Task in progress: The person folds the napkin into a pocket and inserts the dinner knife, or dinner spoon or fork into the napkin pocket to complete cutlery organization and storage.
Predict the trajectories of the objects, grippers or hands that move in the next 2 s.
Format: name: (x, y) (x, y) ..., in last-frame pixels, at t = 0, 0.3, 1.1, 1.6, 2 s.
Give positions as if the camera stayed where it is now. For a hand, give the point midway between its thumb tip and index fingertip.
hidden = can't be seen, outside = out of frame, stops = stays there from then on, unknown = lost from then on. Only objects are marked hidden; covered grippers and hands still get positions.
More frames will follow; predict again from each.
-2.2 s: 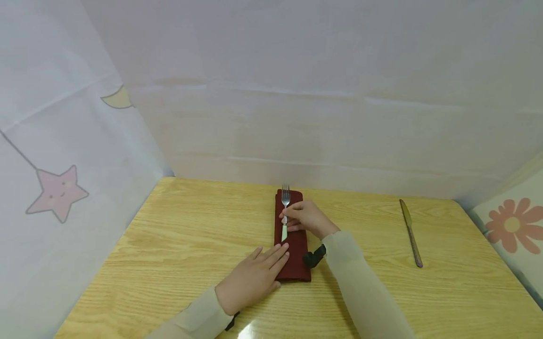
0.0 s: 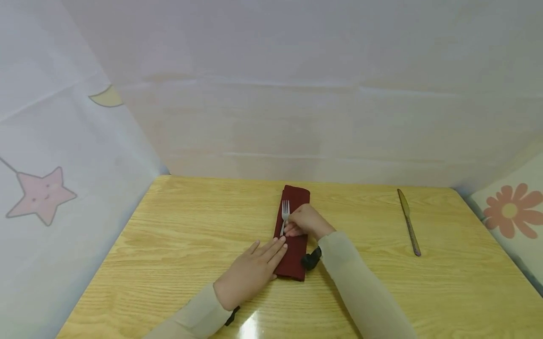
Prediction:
right hand: (279, 222) (279, 216) (275, 212) (297, 199) unknown

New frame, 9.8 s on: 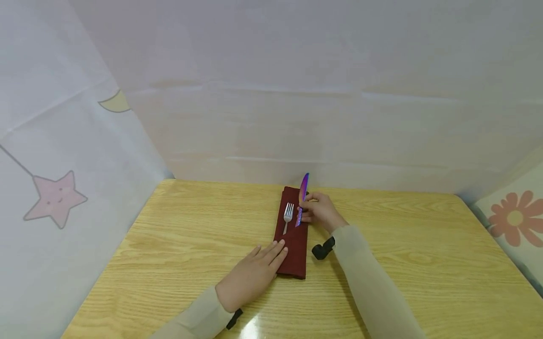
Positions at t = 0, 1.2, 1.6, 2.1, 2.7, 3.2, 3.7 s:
iridescent dinner knife: (301, 205) (299, 213) (297, 217) (298, 220) (297, 224) (290, 222) hidden
right hand: (295, 203) (293, 209) (291, 210) (293, 211) (293, 219) (286, 216) unknown

